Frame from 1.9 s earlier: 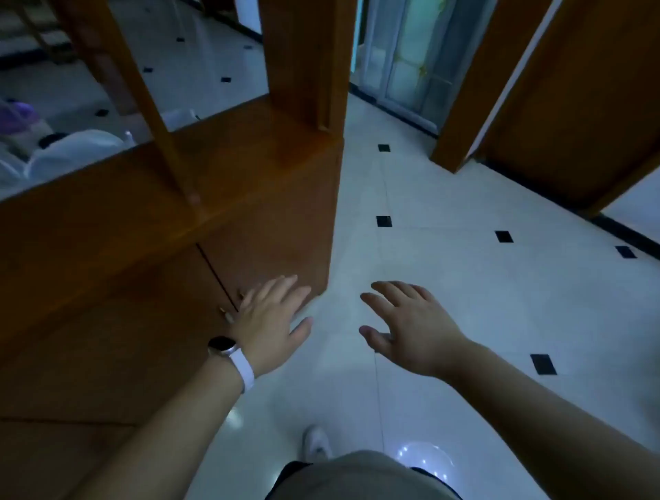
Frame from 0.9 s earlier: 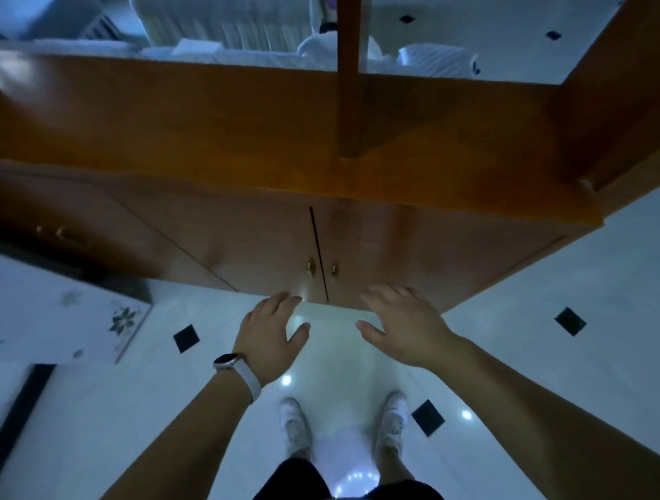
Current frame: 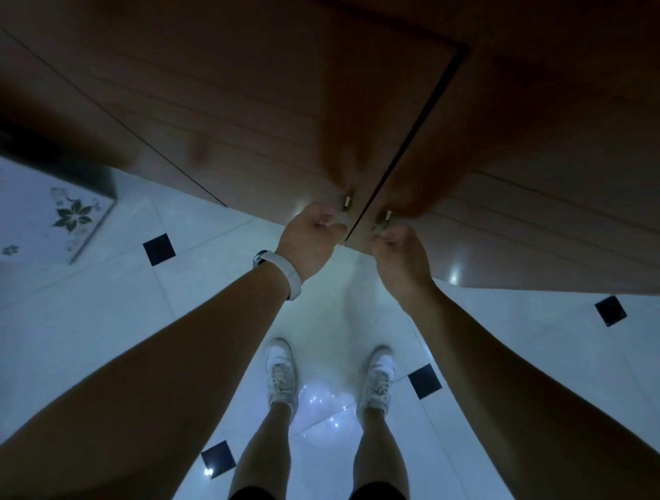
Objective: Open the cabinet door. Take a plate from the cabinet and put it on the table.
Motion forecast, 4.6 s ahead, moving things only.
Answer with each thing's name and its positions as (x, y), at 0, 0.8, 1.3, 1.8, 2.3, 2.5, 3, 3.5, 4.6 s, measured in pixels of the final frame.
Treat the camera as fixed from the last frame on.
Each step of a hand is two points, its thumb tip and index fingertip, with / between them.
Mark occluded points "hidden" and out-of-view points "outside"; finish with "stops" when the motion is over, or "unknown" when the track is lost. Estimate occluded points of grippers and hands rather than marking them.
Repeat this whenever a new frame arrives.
wooden cabinet door: (232, 124) (262, 135) (255, 179) (207, 196) (148, 211) (126, 218) (53, 229) (58, 267) (3, 210)
wooden cabinet door: (516, 186) (537, 202) (541, 233) (540, 263) (544, 302) (553, 312) (585, 327) (562, 344) (613, 351)
left hand: (341, 225)/(339, 211) (344, 248)/(337, 230) (315, 296)/(308, 279) (285, 340)/(266, 324) (242, 357)/(219, 344) (212, 369)/(194, 354) (35, 472)/outside outside outside
right hand: (373, 241)/(378, 247) (377, 243)/(377, 259) (374, 290)/(366, 299) (361, 360)/(377, 348) (377, 404)/(393, 396) (386, 423)/(405, 421) outside outside outside

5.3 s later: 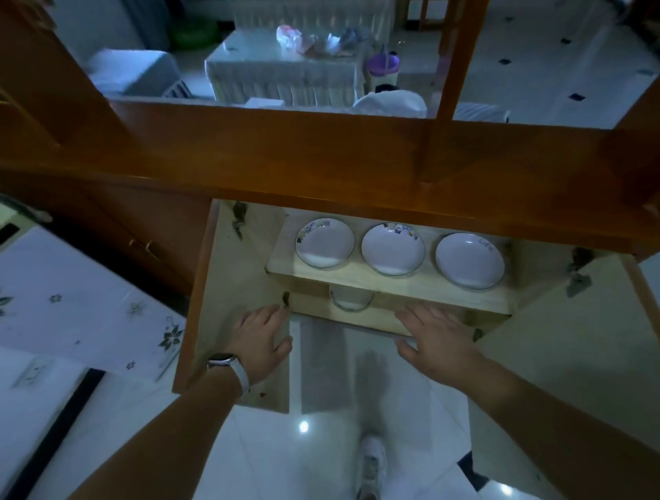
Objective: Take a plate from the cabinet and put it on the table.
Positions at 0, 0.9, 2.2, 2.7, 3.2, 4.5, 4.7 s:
white plate with cartoon rim: (325, 243) (325, 243) (323, 241) (321, 249) (328, 266) (589, 482) outside
left hand: (288, 339)/(284, 312) (278, 310)/(277, 301) (306, 257)/(305, 255) (303, 267)/(299, 254) (303, 278)/(305, 255) (502, 438)/(536, 396) outside
right hand: (400, 345)/(402, 319) (344, 300)/(348, 284) (336, 260)/(339, 260) (337, 274)/(338, 262) (349, 295)/(349, 279) outside outside

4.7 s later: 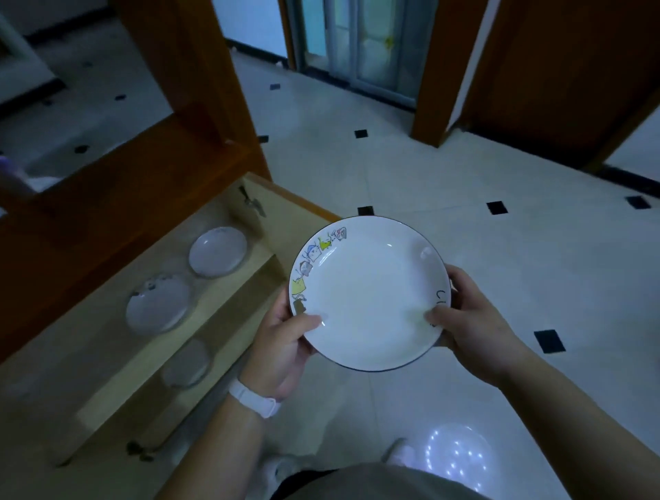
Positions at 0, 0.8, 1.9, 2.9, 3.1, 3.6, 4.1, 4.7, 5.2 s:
white plate with cartoon rim: (369, 293) outside outside hidden hidden hidden hidden hidden hidden
left hand: (324, 323)/(323, 279) outside outside unknown
right hand: (432, 319)/(419, 273) outside outside unknown

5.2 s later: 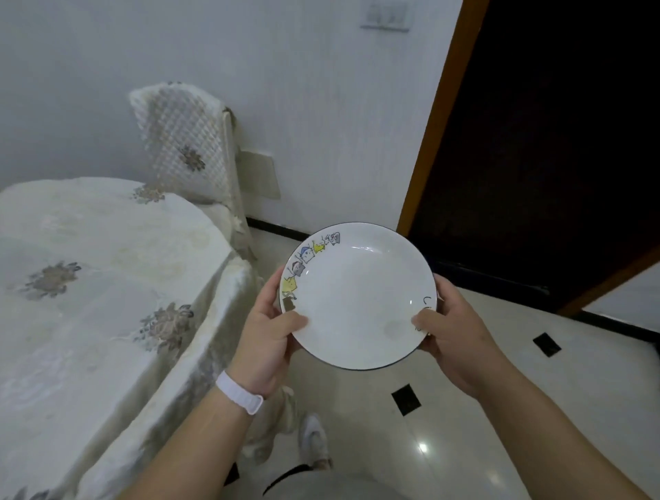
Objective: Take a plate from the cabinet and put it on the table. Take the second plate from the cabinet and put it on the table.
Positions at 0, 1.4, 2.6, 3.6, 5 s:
white plate with cartoon rim: (358, 295) (186, 165) (89, 292) (80, 313) (114, 269)
left hand: (306, 326)/(299, 266) (172, 208)/(137, 191) (97, 339)/(52, 327) (87, 365)/(60, 365) (196, 417)/(145, 464)
right hand: (416, 323)/(407, 273) (224, 173)/(202, 164) (146, 280)/(124, 279) (136, 294)/(120, 289) (189, 358)/(149, 383)

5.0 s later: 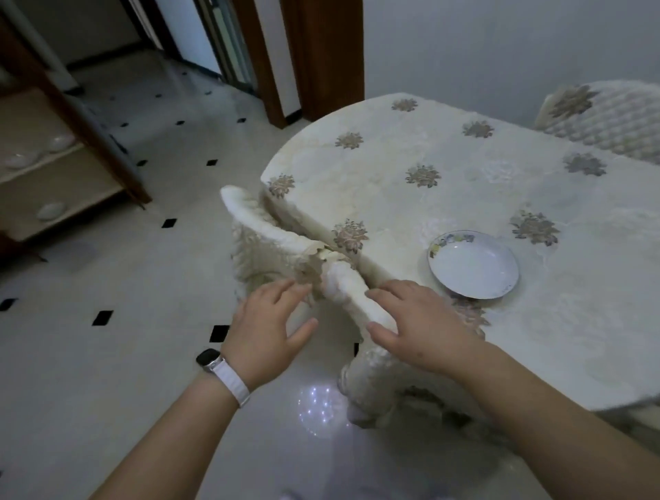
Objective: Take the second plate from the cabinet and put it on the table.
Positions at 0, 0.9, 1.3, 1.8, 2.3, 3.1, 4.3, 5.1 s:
left hand: (313, 320)/(308, 289) outside outside (1, 245)/outside outside outside outside outside
right hand: (367, 322)/(366, 293) (37, 353)/(44, 328) (49, 273)/(59, 262) (36, 212)/(51, 209) outside outside outside outside

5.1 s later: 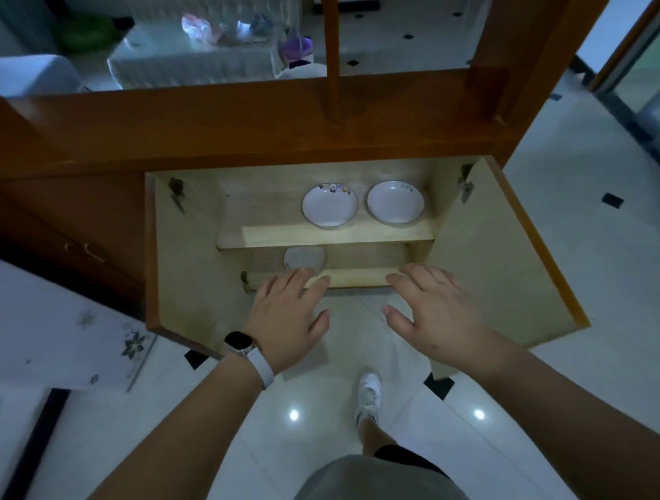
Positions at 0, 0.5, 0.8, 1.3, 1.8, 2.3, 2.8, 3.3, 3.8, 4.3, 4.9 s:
white plate with cartoon rim: (330, 205) (330, 205) (330, 205) (330, 205) (330, 205) (332, 208) (336, 218) (361, 239) (405, 207) (407, 157) (410, 159)
left hand: (324, 314)/(320, 284) (328, 238)/(323, 224) (318, 234)/(314, 223) (318, 233)/(315, 223) (307, 223)/(302, 222) (314, 222)/(317, 216) (319, 233)/(313, 224) (338, 253)/(335, 231) (374, 227)/(370, 199) (377, 170)/(371, 141) (370, 170)/(385, 134)
right hand: (391, 313)/(397, 289) (378, 222)/(377, 211) (371, 223)/(373, 216) (352, 226)/(357, 218) (345, 223)/(353, 223) (346, 220)/(349, 212) (356, 231)/(357, 218) (392, 254)/(387, 237) (443, 228)/(437, 198) (439, 182)/(456, 137) (431, 190)/(463, 151)

